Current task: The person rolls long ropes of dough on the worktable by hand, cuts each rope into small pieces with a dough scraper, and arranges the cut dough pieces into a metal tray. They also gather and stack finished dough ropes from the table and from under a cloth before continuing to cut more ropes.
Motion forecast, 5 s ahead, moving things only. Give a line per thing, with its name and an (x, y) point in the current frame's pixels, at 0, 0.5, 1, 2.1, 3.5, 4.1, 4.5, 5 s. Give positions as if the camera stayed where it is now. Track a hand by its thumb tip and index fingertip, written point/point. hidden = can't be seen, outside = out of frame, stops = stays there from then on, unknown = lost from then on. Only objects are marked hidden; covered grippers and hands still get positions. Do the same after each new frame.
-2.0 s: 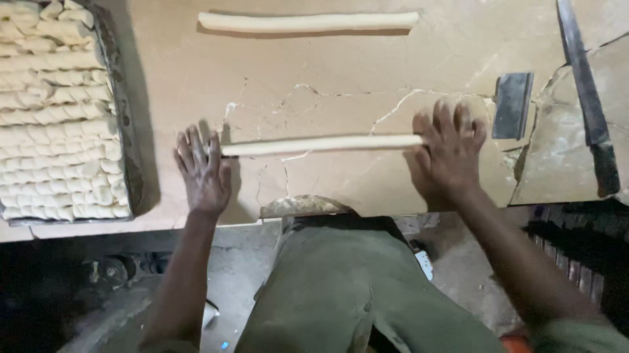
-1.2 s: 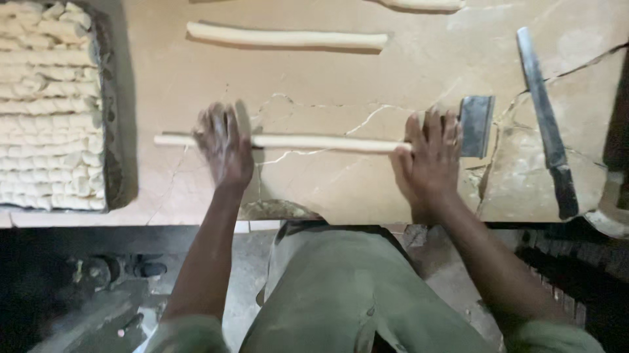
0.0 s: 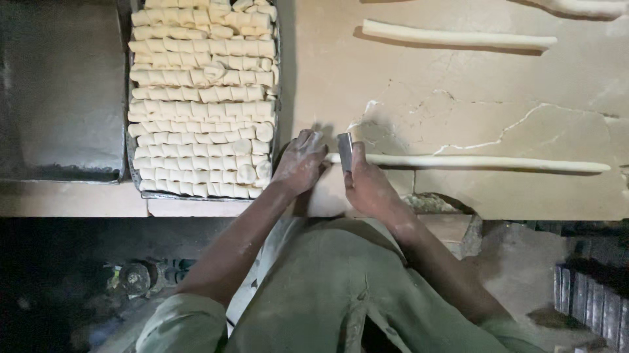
dough rope: (462, 162) (457, 162) (458, 163) (447, 162) (435, 160) (439, 159) stops
metal dough scraper: (345, 153) (380, 149) (415, 154) (477, 160) (582, 165) outside outside (628, 121)
left hand: (323, 164)/(323, 153) (347, 167)/(346, 148) (379, 171)/(383, 142) (445, 173)/(442, 152) (533, 180)/(531, 154) (569, 183)/(573, 149) (556, 132)/(548, 128) (366, 167)/(353, 132)
right hand: (349, 182)/(354, 153) (377, 173)/(391, 145) (409, 179)/(412, 145) (474, 179)/(484, 153) (553, 182)/(574, 163) (597, 187)/outside (608, 146)/(618, 139) (448, 158)/(466, 132)

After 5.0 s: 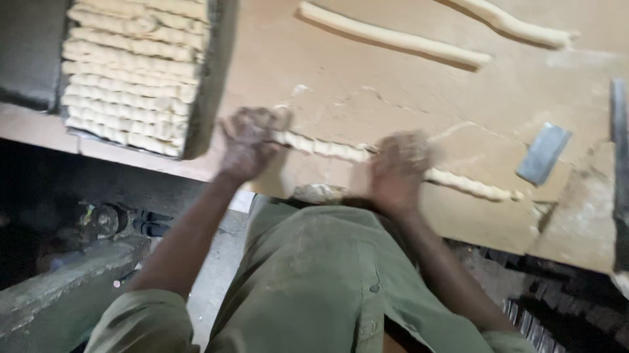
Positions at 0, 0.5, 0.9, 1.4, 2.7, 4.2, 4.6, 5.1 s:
dough rope: (362, 155) (273, 113) (141, 88) hidden hidden hidden hidden hidden
dough rope: (395, 38) (395, 38) (395, 38) (395, 38) (395, 38) (382, 58) (362, 142) (362, 111)
left hand: (285, 148)/(279, 111) (257, 122)/(266, 99) (142, 85)/(126, 42) (191, 85)/(174, 47) (151, 103)/(131, 67) (406, 57)/(412, 20) (354, 198)/(371, 173) (402, 85)/(403, 51)
right hand: (373, 158)/(393, 135) (278, 128)/(281, 112) (161, 108)/(158, 67) (242, 147)/(250, 120) (177, 129)/(170, 98) (456, 59)/(470, 36) (391, 188)/(412, 164) (427, 62)/(449, 37)

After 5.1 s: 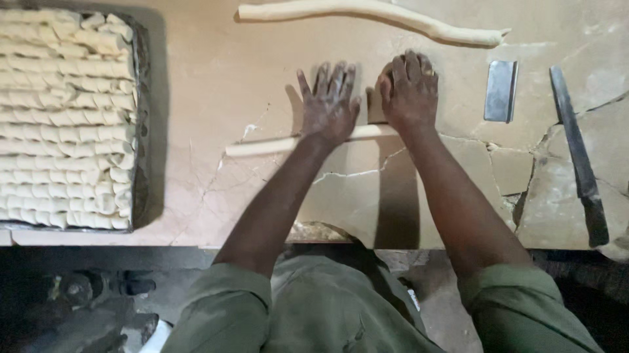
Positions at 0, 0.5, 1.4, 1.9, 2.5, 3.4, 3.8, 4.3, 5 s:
dough rope: (322, 139) (329, 205) (328, 200) (320, 190) (324, 139) (327, 184) stops
metal dough scraper: (500, 91) (500, 91) (500, 91) (500, 91) (500, 91) (499, 71) (284, 203) (253, 177) (295, 178)
left hand: (357, 102)/(351, 68) (326, 246)/(330, 211) (274, 217)/(269, 185) (251, 208)/(236, 179) (316, 108)/(303, 76) (314, 197)/(319, 172) (228, 191)/(226, 176) (235, 193)/(235, 169) (273, 195)/(277, 171)
right hand: (377, 77)/(393, 48) (348, 231)/(369, 200) (383, 211)/(393, 184) (387, 206)/(393, 177) (400, 96)/(431, 64) (477, 70)/(507, 69) (289, 220)/(299, 191) (257, 202)/(266, 172) (301, 202)/(310, 173)

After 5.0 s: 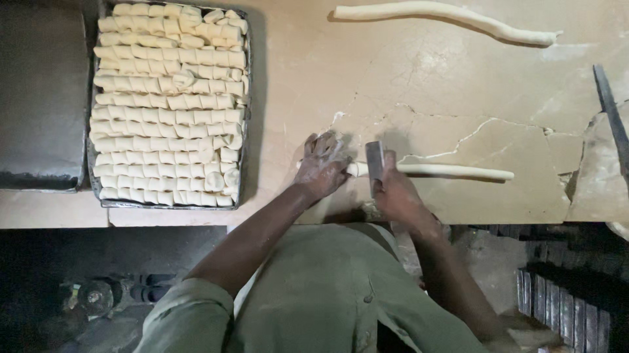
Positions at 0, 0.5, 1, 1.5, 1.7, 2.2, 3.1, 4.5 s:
dough rope: (405, 170) (399, 170) (399, 169) (394, 170) (392, 170) (391, 169) (373, 176) (346, 158)
metal dough scraper: (374, 162) (412, 163) (445, 166) (477, 169) (480, 170) (502, 171) (527, 179) (527, 179)
left hand: (348, 179)/(350, 158) (373, 180)/(374, 160) (404, 182)/(401, 160) (433, 181)/(430, 159) (442, 182)/(440, 161) (466, 182)/(465, 163) (538, 137)/(534, 132) (338, 167)/(339, 144)
right hand: (375, 185)/(384, 158) (405, 181)/(414, 157) (437, 184)/(445, 161) (463, 185)/(477, 163) (470, 184)/(480, 166) (490, 190)/(505, 170) (560, 144)/(560, 140) (362, 169)/(363, 153)

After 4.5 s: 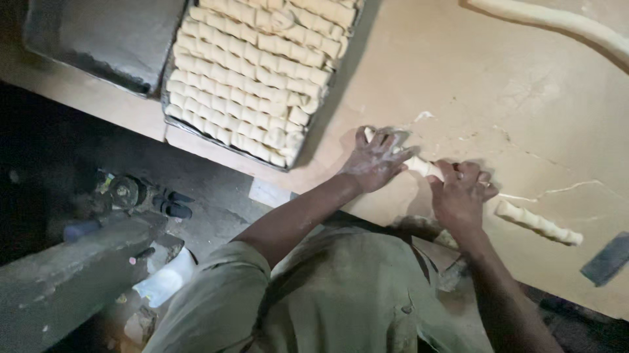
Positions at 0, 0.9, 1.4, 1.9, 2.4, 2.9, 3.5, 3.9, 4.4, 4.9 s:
dough rope: (421, 166) (538, 226) (573, 237) (375, 168) hidden hidden hidden hidden hidden hidden
long dough rope: (565, 21) (565, 21) (565, 21) (565, 21) (565, 21) (565, 21) (539, 98) (504, 163) (477, 202) (485, 185)
metal dough scraper: (606, 260) (606, 260) (606, 260) (606, 260) (606, 260) outside outside stops
left hand: (404, 170)/(414, 146) (263, 104)/(254, 63) (516, 247)/(536, 220) (365, 169)/(369, 145) (248, 126)/(237, 84) (541, 140)/(574, 100) (548, 104)/(576, 69) (521, 162)/(544, 130) (457, 224)/(479, 196) (438, 186)/(447, 154)
right hand: (427, 181)/(435, 164) (305, 162)/(320, 125) (549, 245)/(569, 229) (377, 169)/(379, 153) (399, 160)/(409, 139) (600, 218)/outside outside (532, 222)/(568, 207) (484, 210)/(509, 183) (459, 178)/(480, 150)

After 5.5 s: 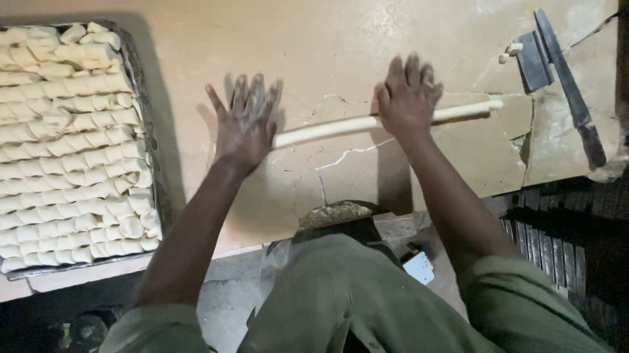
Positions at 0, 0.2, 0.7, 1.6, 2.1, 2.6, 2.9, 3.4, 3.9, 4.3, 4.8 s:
long dough rope: (359, 124) (369, 169) (356, 120) (344, 113) (356, 175) (369, 151) (368, 156) (367, 158) (371, 157) (369, 155) (364, 158)
metal dough scraper: (534, 62) (534, 62) (534, 62) (534, 62) (534, 62) (511, 76) (276, 207) (257, 171) (287, 167) (328, 158) (362, 156)
left hand: (276, 120)/(275, 84) (281, 209)/(283, 178) (228, 102)/(211, 71) (316, 79)/(297, 49) (343, 214)/(328, 187) (291, 179)/(289, 165) (225, 188)/(221, 173) (244, 187)/(241, 166) (271, 184)/(269, 162) (299, 178)/(297, 147) (328, 176)/(326, 149)
right hand: (374, 88)/(392, 57) (399, 180)/(408, 150) (436, 62)/(458, 32) (449, 61)/(474, 28) (477, 152)/(486, 125) (497, 74)/(492, 73) (287, 221)/(287, 188) (278, 197)/(278, 156) (303, 188)/(308, 152) (328, 175)/(334, 148) (362, 171)/(368, 143)

